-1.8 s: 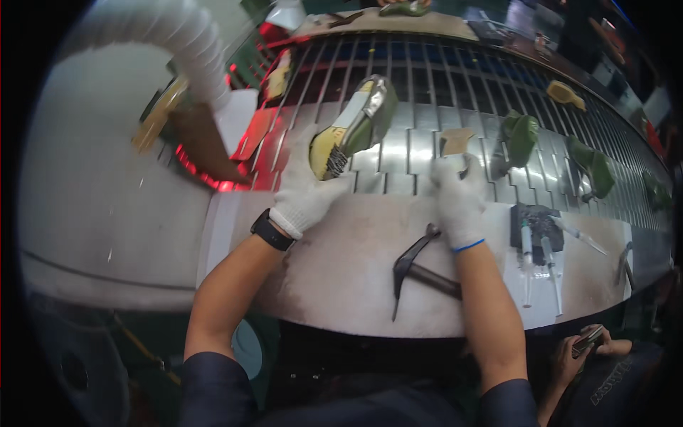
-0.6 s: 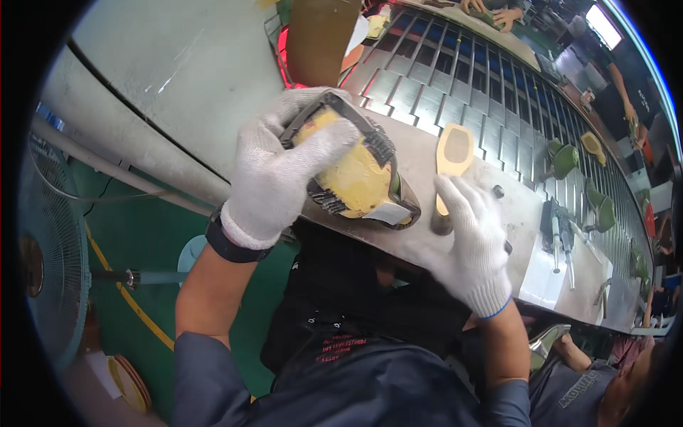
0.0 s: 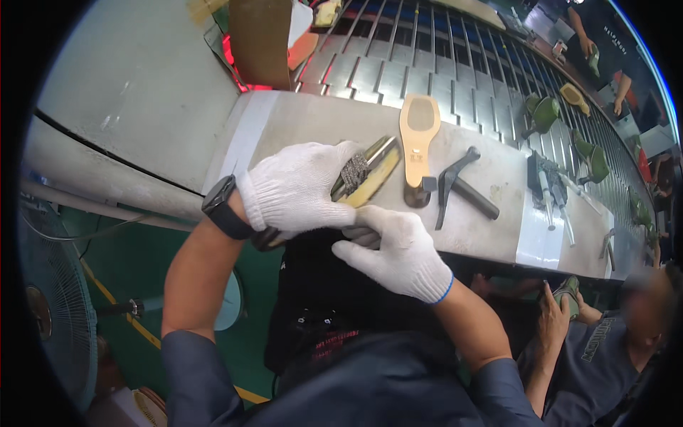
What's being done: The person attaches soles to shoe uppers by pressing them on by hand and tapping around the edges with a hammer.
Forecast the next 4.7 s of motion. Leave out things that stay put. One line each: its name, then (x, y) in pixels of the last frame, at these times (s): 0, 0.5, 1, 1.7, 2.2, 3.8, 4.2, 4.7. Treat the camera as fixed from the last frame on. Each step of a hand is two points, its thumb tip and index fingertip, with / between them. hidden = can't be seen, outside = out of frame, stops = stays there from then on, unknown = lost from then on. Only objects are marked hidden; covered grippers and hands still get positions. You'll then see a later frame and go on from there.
shoe upper on green last: (347, 187) (334, 192) (330, 193) (326, 194) (328, 191) (324, 182) stops
left hand: (353, 204)/(355, 150) (335, 214)/(343, 166) (334, 213)/(335, 175) (334, 215)/(335, 178) (333, 211)/(345, 160) (332, 204)/(333, 143) (336, 202)/(335, 144) (336, 205)/(340, 149)
right hand: (342, 247)/(349, 220) (380, 183)/(366, 155) (370, 183)/(351, 172) (358, 179)/(349, 178) (368, 164)/(369, 151) (347, 140)/(354, 136) (345, 175)/(347, 169) (343, 192)/(345, 186)

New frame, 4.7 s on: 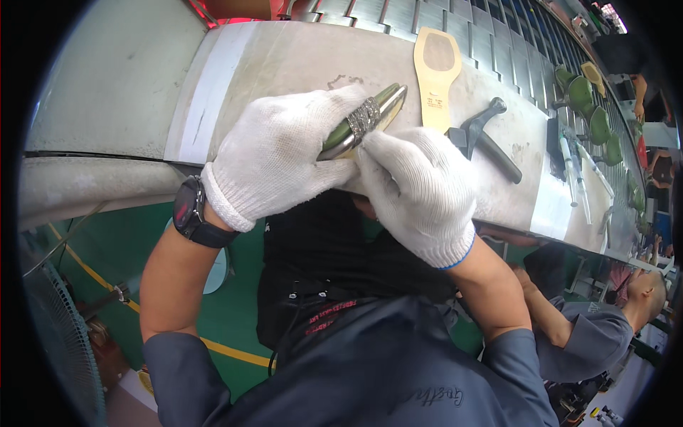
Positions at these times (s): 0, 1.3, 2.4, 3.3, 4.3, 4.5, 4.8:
shoe upper on green last: (341, 137) (336, 137) (337, 135) (333, 137) (332, 130) (331, 134) (329, 114)
left hand: (354, 163)/(364, 89) (348, 159)/(355, 95) (349, 152)/(367, 82) (350, 152)/(361, 83) (343, 148)/(357, 80) (350, 146)/(351, 73) (359, 116)/(357, 73)
right hand: (369, 147)/(376, 141) (375, 63)/(382, 66) (372, 151)/(381, 137) (368, 124)/(360, 133) (356, 115)/(381, 141) (368, 150)/(392, 161) (432, 114)/(462, 97)

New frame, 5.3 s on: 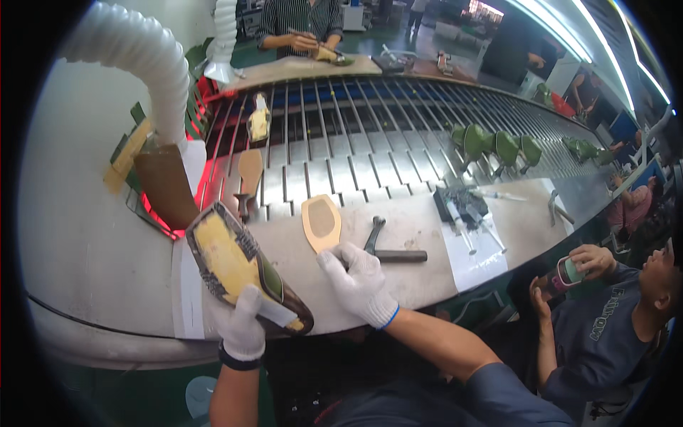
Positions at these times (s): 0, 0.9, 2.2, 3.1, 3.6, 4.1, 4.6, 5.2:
shoe upper on green last: (251, 275) (241, 289) (271, 292) (264, 309) (281, 301) (249, 294) (282, 313) (257, 321)
tan sole with metallic heel: (326, 237) (318, 257) (319, 349) (305, 364) (306, 364) (291, 356) (328, 301) (300, 309)
left hand: (247, 286)/(229, 253) (213, 297)/(211, 244) (239, 286)/(271, 242) (273, 347)/(282, 257) (234, 322)/(288, 269) (215, 230)/(276, 263) (242, 233)/(283, 188) (244, 284)/(262, 208)
right hand: (320, 254)/(325, 259) (333, 289)/(337, 269) (305, 354)/(291, 332) (306, 361)/(297, 363) (310, 357)/(302, 359) (304, 357)/(292, 353) (334, 282)/(314, 269) (310, 300)/(294, 296)

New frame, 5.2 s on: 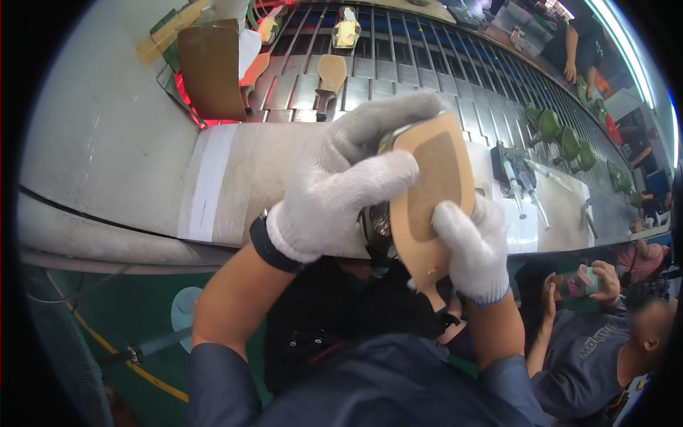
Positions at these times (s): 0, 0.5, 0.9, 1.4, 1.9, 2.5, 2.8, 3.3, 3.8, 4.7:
shoe upper on green last: (377, 219) (349, 231) (337, 229) (356, 188) (356, 182) (347, 203) (342, 233) (321, 229) (315, 225) (346, 206)
tan sole with metallic heel: (429, 213) (322, 274) (301, 274) (346, 238) (349, 228) (387, 232) (365, 246) (338, 241) (330, 238) (375, 206)
left hand: (416, 167)/(436, 101) (270, 199)/(314, 179) (286, 208)/(289, 194) (318, 238)/(323, 212) (330, 230)/(332, 213) (406, 166)/(398, 140) (365, 182)/(376, 168) (301, 147)/(350, 166) (309, 146)/(344, 158) (368, 122)/(374, 124)
right hand: (435, 208)/(409, 202) (339, 296)/(349, 287) (320, 290)/(342, 285) (367, 240)/(371, 226) (360, 235)/(368, 222) (448, 205)/(468, 165) (370, 233)/(369, 203) (353, 228)/(331, 189) (342, 217)/(324, 182) (363, 151)/(381, 148)

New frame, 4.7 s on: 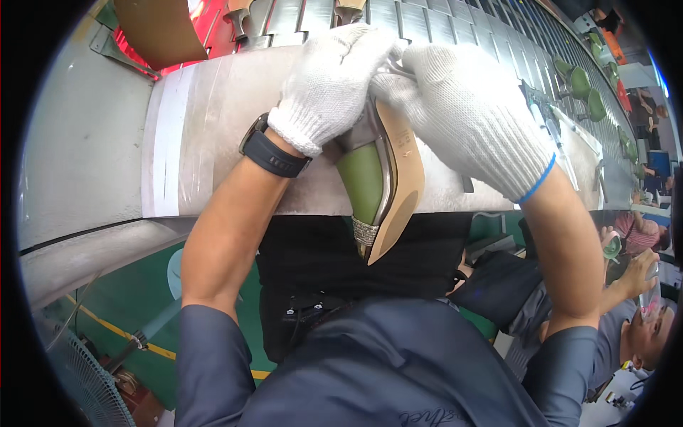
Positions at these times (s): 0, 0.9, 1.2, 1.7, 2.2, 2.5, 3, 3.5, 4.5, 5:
shoe upper on green last: (361, 155) (361, 165) (363, 167) (341, 171) (342, 147) (333, 148) (336, 139) (355, 148) (347, 133) (359, 126)
tan sole with metallic heel: (401, 155) (404, 162) (405, 166) (374, 164) (353, 173) (344, 178) (341, 188) (346, 198) (349, 222) (365, 166)
left hand: (392, 42)/(396, 46) (395, 49)/(400, 56) (396, 62)/(396, 50) (343, 101)/(330, 45) (339, 207)/(318, 149) (335, 201)/(322, 147) (342, 200)/(330, 147) (336, 199)/(343, 144) (351, 199)/(353, 155) (356, 206)/(342, 132)
right hand: (388, 82)/(407, 79) (393, 132)/(405, 115) (385, 136)/(399, 106) (369, 155)/(378, 125) (368, 176)/(351, 115) (363, 182)/(351, 150) (368, 175)/(370, 146) (364, 197)/(379, 167) (370, 183)/(371, 143) (383, 154)/(377, 100)

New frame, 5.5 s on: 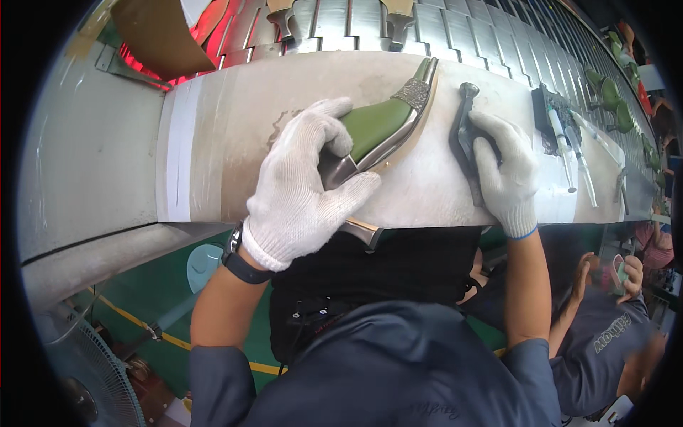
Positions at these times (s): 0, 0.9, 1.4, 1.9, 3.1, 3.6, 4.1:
shoe upper on green last: (368, 133) (390, 120) (383, 120) (377, 125) (381, 137) (379, 135) (368, 134)
tan sole with metallic heel: (386, 165) (398, 152) (404, 141) (404, 145) (371, 168) (374, 163) (362, 167)
dark cobbler's hammer: (470, 141) (520, 101) (491, 136) (499, 118) (490, 96) (466, 169) (387, 246)
left hand: (360, 175)/(338, 143) (393, 112)/(394, 76) (380, 123)/(402, 89) (388, 127)/(405, 89) (379, 99)/(388, 74) (375, 102)/(381, 74) (359, 95)/(367, 71)
right hand: (485, 138)/(478, 115) (504, 81)/(472, 71) (486, 112)/(444, 100) (465, 128)/(446, 98) (440, 116)/(423, 92) (416, 166)/(418, 135) (347, 247)/(345, 207)

